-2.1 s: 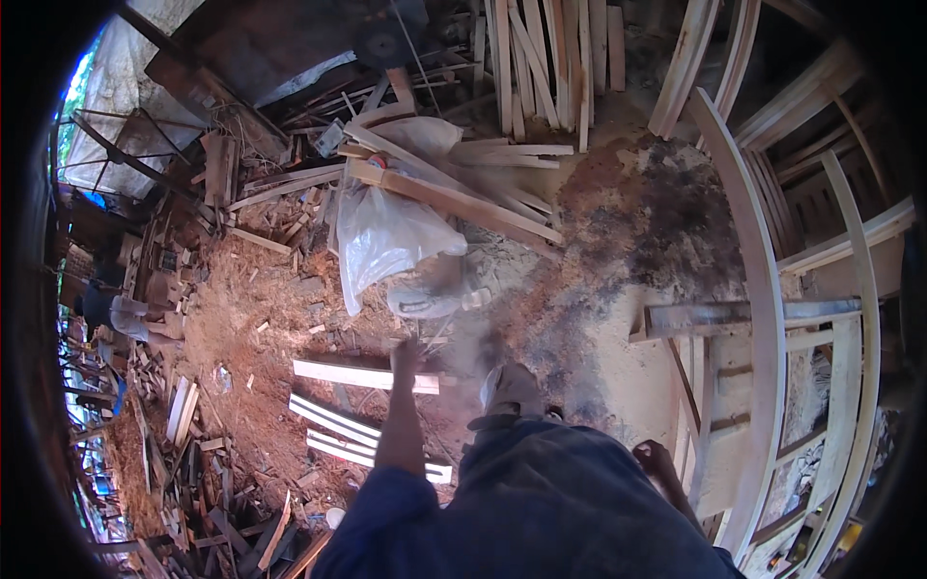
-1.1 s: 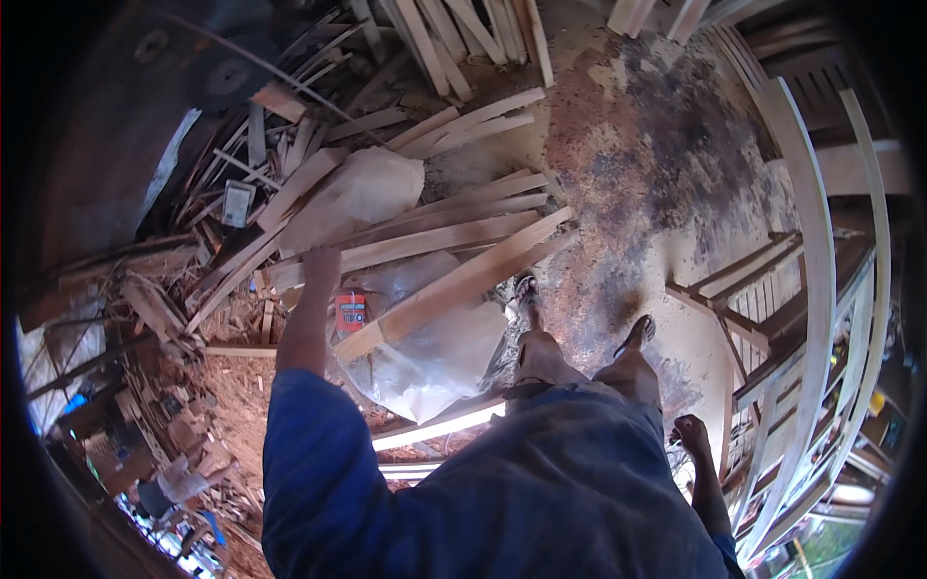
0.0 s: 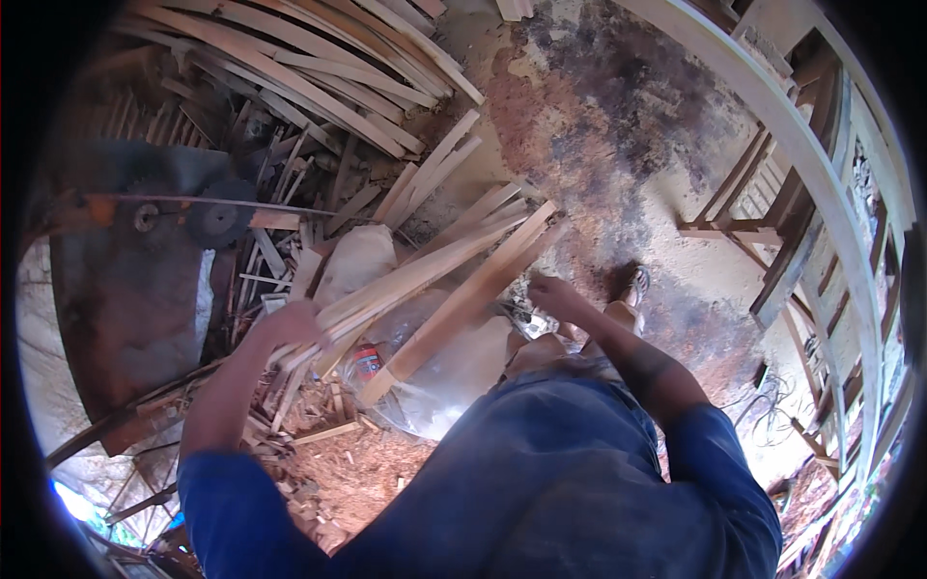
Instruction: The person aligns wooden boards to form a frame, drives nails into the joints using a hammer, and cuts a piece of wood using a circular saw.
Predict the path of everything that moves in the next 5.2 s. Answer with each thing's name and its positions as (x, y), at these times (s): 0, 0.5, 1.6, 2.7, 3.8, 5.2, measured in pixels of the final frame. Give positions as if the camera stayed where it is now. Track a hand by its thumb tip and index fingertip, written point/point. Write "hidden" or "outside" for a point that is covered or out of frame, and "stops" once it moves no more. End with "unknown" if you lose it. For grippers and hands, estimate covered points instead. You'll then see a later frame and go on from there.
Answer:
bundle of long wooden boards: (398, 285) (450, 313) (820, 394) (876, 394) (876, 389) (875, 425)
left hand: (327, 352)/(322, 322) (377, 525)/(369, 499) (822, 445)/(802, 421) (873, 443)/(884, 431) (871, 446)/(885, 432) unknown
right hand: (532, 293)/(534, 300) (487, 252)/(458, 261) (850, 468)/(852, 451) (683, 504)/(678, 501) (787, 543)/(784, 541) unknown

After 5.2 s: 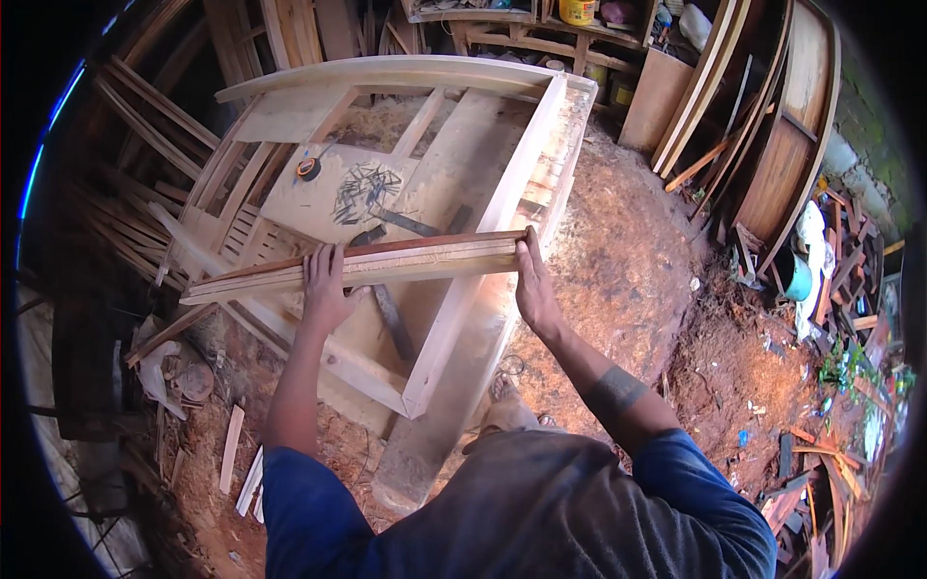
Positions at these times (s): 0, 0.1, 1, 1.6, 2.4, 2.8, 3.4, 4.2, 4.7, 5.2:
bundle of long wooden boards: (369, 265) (369, 266) (382, 266) (352, 246) (362, 266) (399, 207) (394, 186) (373, 201) (364, 210) (402, 189)
left hand: (363, 287)/(339, 242) (364, 290)/(340, 243) (364, 294)/(361, 254) (398, 258)/(377, 224) (352, 272)/(341, 269) (379, 216)/(356, 234) (401, 183)/(376, 210) (418, 171)/(380, 181) (420, 165)/(388, 195) (417, 169)/(382, 199)

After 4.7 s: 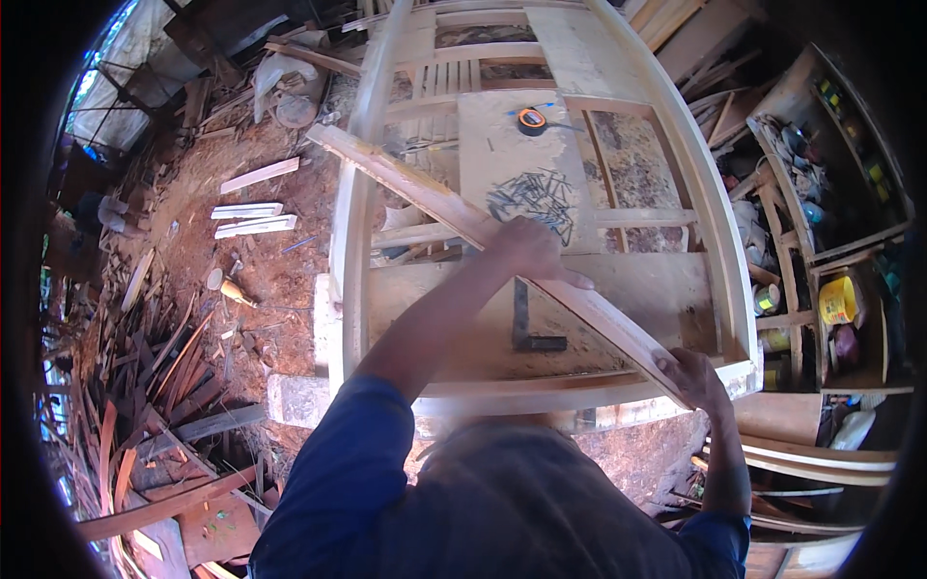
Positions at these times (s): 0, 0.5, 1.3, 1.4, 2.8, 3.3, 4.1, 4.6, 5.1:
bundle of long wooden boards: (507, 243) (551, 274) (528, 266) (508, 258) (449, 249) (294, 355) (123, 396) (328, 316) (357, 319)
left hand: (585, 288)/(540, 256) (581, 283)/(532, 251) (578, 285)/(535, 255) (577, 295)/(535, 260) (357, 154)/(392, 147) (208, 161)/(258, 167) unknown
right hand: (661, 359)/(666, 358) (729, 353)/(726, 353) (651, 375)/(653, 362) (648, 378)/(653, 367) (606, 478)/(628, 453) (408, 546)/(437, 548) (328, 514)/(338, 518) (283, 459)/(289, 464) (255, 436)/(254, 436)

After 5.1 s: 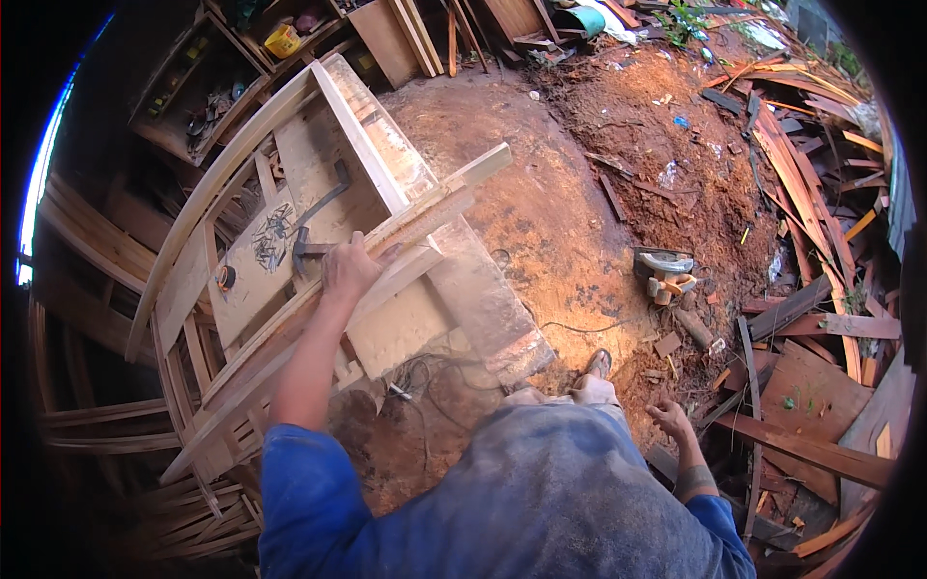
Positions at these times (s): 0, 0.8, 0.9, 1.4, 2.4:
bundle of long wooden boards: (348, 275) (322, 253) (320, 246) (324, 241) (351, 273)
orange and grey circular saw: (666, 275) (666, 275) (666, 275) (670, 272) (517, 289)
left hand: (401, 253)/(362, 251) (344, 268)/(305, 260) (344, 266)/(305, 259) (348, 265)/(326, 273) (401, 253)/(379, 236)
right hand: (646, 408)/(652, 413) (662, 329)/(667, 329) (665, 322)/(669, 321) (674, 295)/(677, 289) (569, 360)/(567, 333)

